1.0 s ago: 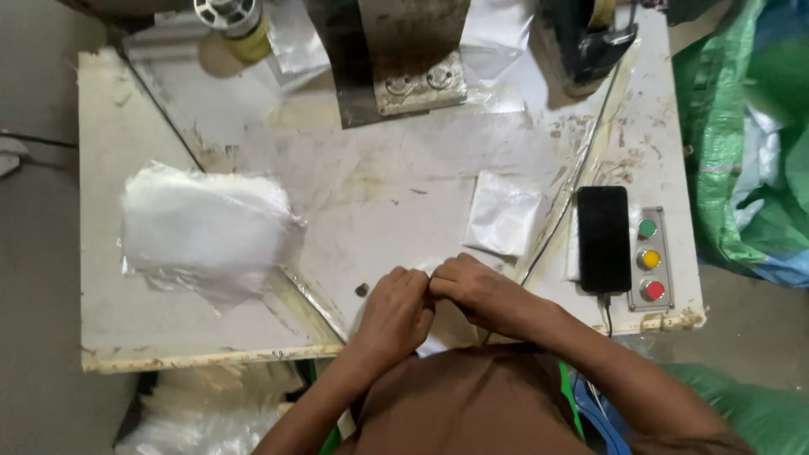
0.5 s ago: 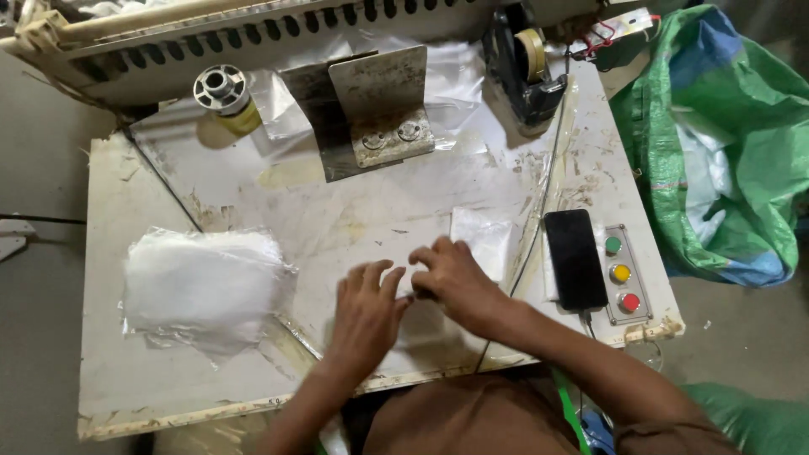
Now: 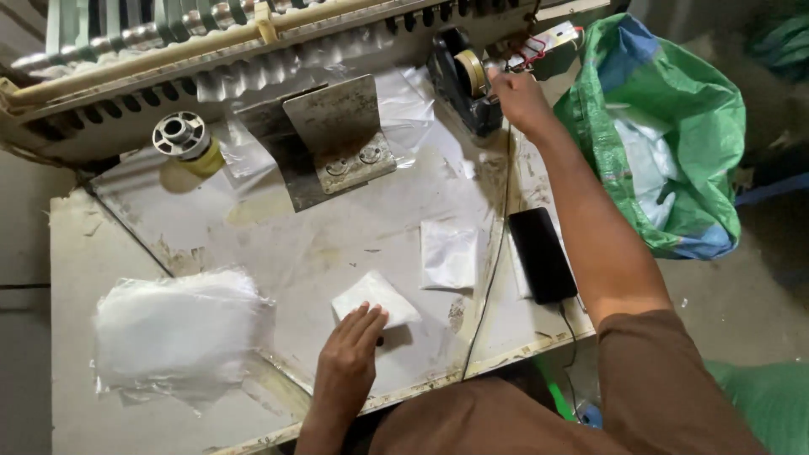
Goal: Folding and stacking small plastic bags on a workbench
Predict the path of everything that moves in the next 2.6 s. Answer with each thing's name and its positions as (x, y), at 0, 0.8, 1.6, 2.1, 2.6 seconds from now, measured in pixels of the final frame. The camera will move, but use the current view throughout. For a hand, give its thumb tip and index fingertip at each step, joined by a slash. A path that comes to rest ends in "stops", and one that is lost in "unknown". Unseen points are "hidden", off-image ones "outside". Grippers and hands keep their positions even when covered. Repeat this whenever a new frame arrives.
folded white plastic bag: (375, 303) (408, 289) (452, 270) (440, 317) (775, 135)
folded white plastic bag: (449, 255) (449, 255) (456, 241) (436, 286) hidden
left hand: (367, 334)/(383, 310) (422, 318)/(423, 309) (447, 258)/(435, 222) (447, 302)/(437, 292) (446, 307)/(453, 293)
right hand: (495, 70)/(506, 88) (439, 269)/(436, 260) (454, 279)/(483, 236) (457, 306)/(446, 297) (761, 174)/(779, 154)

